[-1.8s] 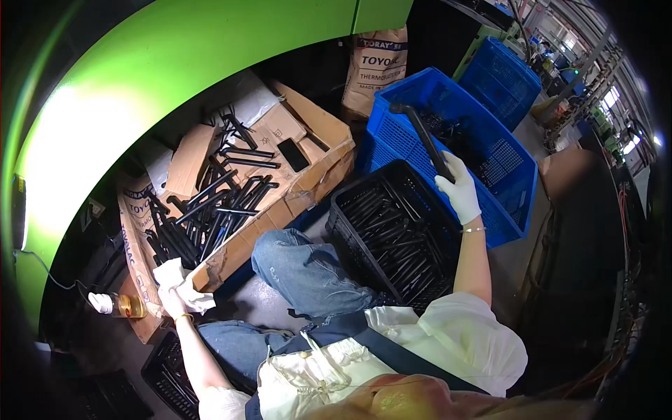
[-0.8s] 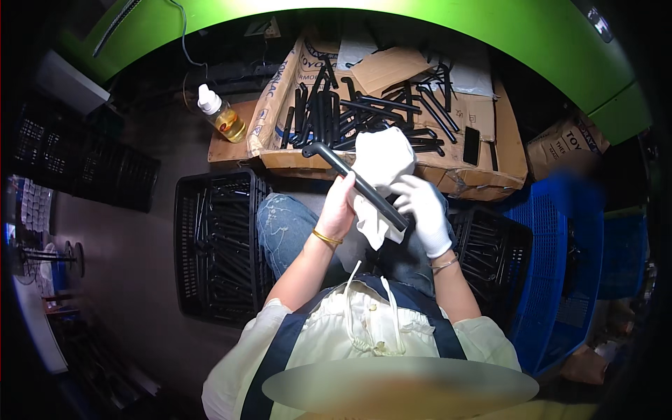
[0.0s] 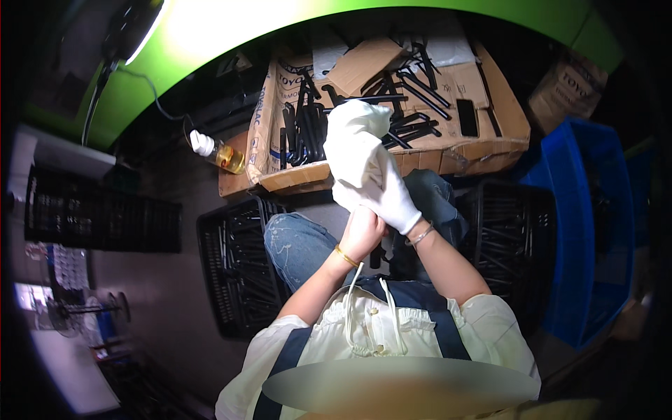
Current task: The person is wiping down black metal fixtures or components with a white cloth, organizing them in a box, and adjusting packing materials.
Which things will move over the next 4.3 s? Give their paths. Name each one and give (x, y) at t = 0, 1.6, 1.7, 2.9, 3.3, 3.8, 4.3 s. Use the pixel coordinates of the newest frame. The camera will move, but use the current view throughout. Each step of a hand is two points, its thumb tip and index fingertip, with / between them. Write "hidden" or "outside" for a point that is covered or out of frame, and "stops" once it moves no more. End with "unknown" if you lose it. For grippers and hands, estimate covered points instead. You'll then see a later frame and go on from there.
white cloth: (355, 142) (337, 148) (341, 142) (380, 150) (368, 163) (354, 159) (382, 145)
black angled handle: (375, 226) hidden (339, 202) (337, 226) (303, 176) (354, 198) (335, 188)
left hand: (378, 212)/(378, 215) (331, 202)/(327, 189) (342, 206)/(335, 196) (356, 204)/(353, 183) (322, 196)/(324, 197) (365, 218)/(353, 208) (353, 221)/(355, 214)
right hand: (359, 181)/(372, 147) (343, 154)/(335, 149) (359, 145)/(344, 141) (367, 154)/(361, 161) (358, 172)/(349, 168) (359, 145)/(351, 145) (390, 131)/(378, 127)

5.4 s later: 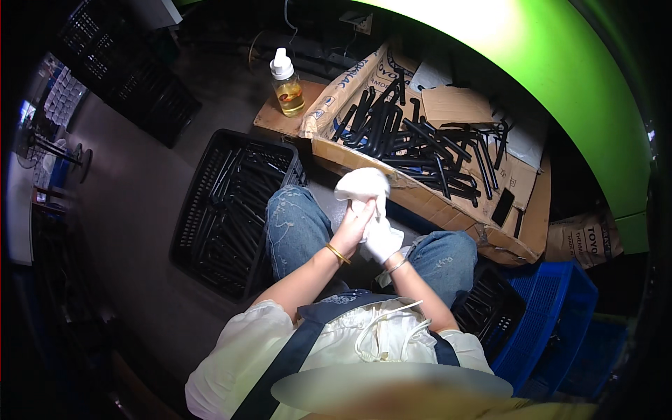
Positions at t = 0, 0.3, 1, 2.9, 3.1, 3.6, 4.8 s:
white cloth: (363, 189) (369, 182) (308, 113) (371, 99) (373, 98) (362, 115) (363, 123)
torn cardboard sheet: (457, 107) (457, 107) (457, 107) (468, 125) (460, 117) (466, 116) (414, 89)
left hand: (368, 202)/(368, 192) (367, 190)/(368, 182) (312, 115)/(310, 109) (373, 108)/(372, 102) (376, 109)/(375, 99) (390, 111)/(395, 107) (398, 107)/(392, 111)
right hand: (362, 214)/(365, 200) (363, 221)/(367, 203) (400, 176)/(396, 172) (491, 129)/(504, 132) (483, 128)/(488, 143) (485, 131)/(485, 131) (458, 100)/(456, 101)

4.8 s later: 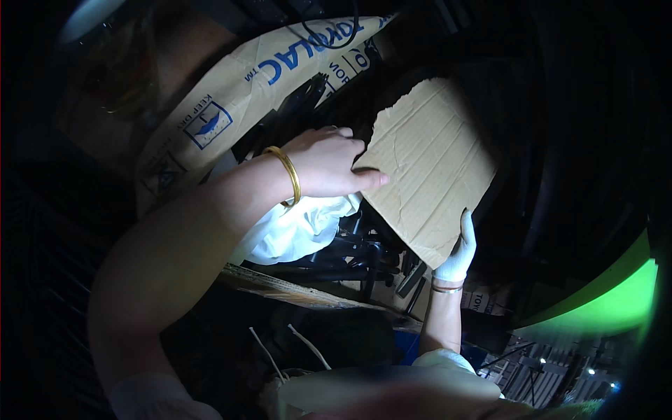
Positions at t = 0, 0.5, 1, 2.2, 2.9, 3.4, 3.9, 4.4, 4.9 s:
torn cardboard sheet: (430, 170) (431, 183) (429, 172) (416, 126) (434, 120) (445, 123) (444, 120) (465, 97) (445, 83)
left hand: (375, 178)/(347, 158) (371, 182)/(366, 162) (363, 174)/(369, 157) (362, 145)/(345, 97) (387, 124)/(358, 109) (389, 138)/(369, 115) (393, 153)/(384, 134) (419, 110)/(379, 93) (409, 85)/(399, 88)
right hand: (469, 213)/(455, 194) (439, 233)/(428, 216) (432, 238)/(423, 219) (422, 201)/(427, 184) (466, 193)/(475, 184) (505, 128)/(506, 113) (505, 110)/(502, 99) (529, 77)/(522, 73) (499, 139)/(481, 116)

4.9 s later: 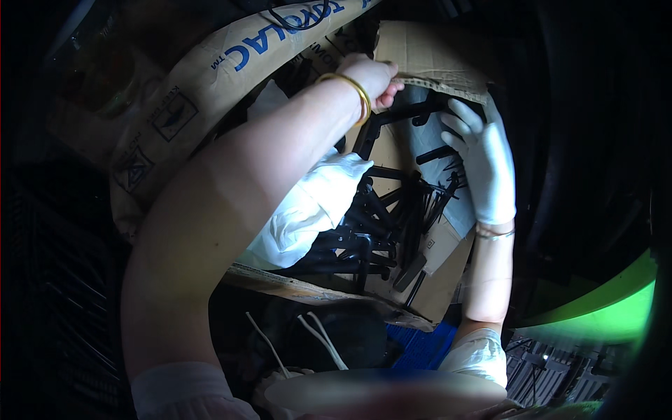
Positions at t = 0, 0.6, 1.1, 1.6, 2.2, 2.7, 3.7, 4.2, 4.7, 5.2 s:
torn cardboard sheet: (433, 61) (458, 124) (452, 299) (390, 382) (425, 416) outside (354, 361) (352, 351) (361, 358) (363, 347)
left hand: (396, 66)/(386, 70) (412, 180)/(372, 156) (475, 299)/(437, 253) (357, 390)/(368, 361) (368, 393)/(385, 383) (351, 385)/(367, 377) (349, 384)/(366, 377) (353, 385)/(369, 378) (347, 390)/(366, 383) (323, 400)/(349, 394)
right hand: (495, 119)/(477, 96) (469, 176)/(463, 176) (434, 345)/(443, 340) (425, 402)/(421, 377) (395, 408)/(403, 394) (409, 418)/(412, 413) (332, 368)/(334, 360) (332, 359)/(331, 357) (345, 362)/(340, 365) (338, 365)/(343, 364)

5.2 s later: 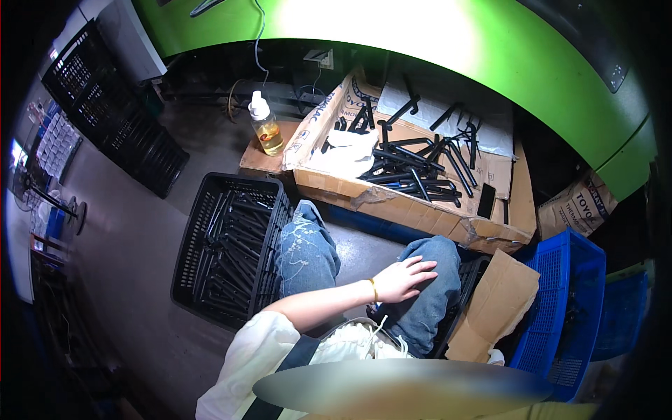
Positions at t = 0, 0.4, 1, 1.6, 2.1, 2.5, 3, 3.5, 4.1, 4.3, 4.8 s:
white cloth: (348, 153) (348, 153) (348, 153) (348, 153) (341, 157) (345, 146) (373, 149) (414, 164) (391, 176) (403, 164) (374, 100)
torn cardboard sheet: (494, 308) (503, 293) (503, 293) (503, 293) (503, 293) (503, 293) (503, 293) (503, 293) (503, 293) (503, 293) hidden
left hand: (417, 292)/(435, 273) (380, 237)/(385, 221) (390, 221)/(390, 211) (387, 186)/(387, 175) (355, 176)/(356, 158) (352, 142)/(355, 135) (379, 134)/(379, 132) (390, 155)/(379, 145) (390, 151)/(393, 152) (388, 160)/(383, 153) (335, 165)/(330, 160)
right hand: (484, 356)/(491, 355) (517, 325)/(514, 327) (421, 192)/(426, 193) (413, 206)/(414, 207) (402, 204)/(403, 204) (411, 189)/(406, 187) (386, 168)/(399, 137) (427, 152)/(425, 147) (395, 163)/(394, 155) (405, 157)/(406, 144) (379, 109)/(380, 101)

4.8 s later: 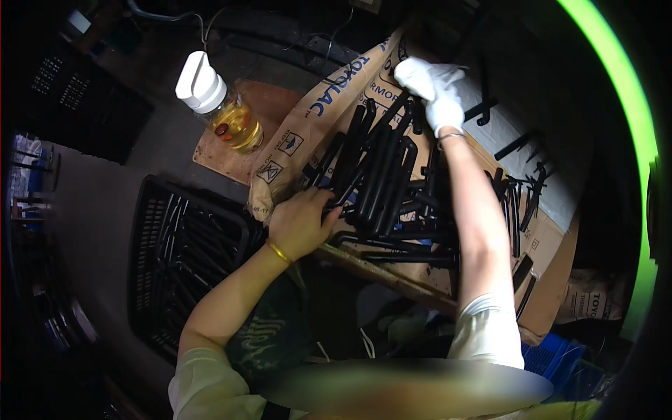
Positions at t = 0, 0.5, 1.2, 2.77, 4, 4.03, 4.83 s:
white cloth: (425, 79) (405, 154) (459, 133) (403, 213) (469, 211) (465, 215) (418, 183)
black angled handle: (514, 145) (514, 145) (514, 145) (514, 145) (461, 187) (455, 186) hidden
left hand: (337, 210)/(331, 197) (334, 210)/(330, 197) (341, 203)/(338, 191) (326, 185)/(346, 150) (327, 180)/(340, 157) (325, 180)/(338, 157) (331, 180)/(342, 161)
right hand: (430, 98)/(433, 84) (412, 156)/(405, 152) (462, 140)/(462, 134) (420, 200)/(409, 193) (484, 213)/(487, 211) (482, 223)/(487, 220) (440, 177)/(431, 171)

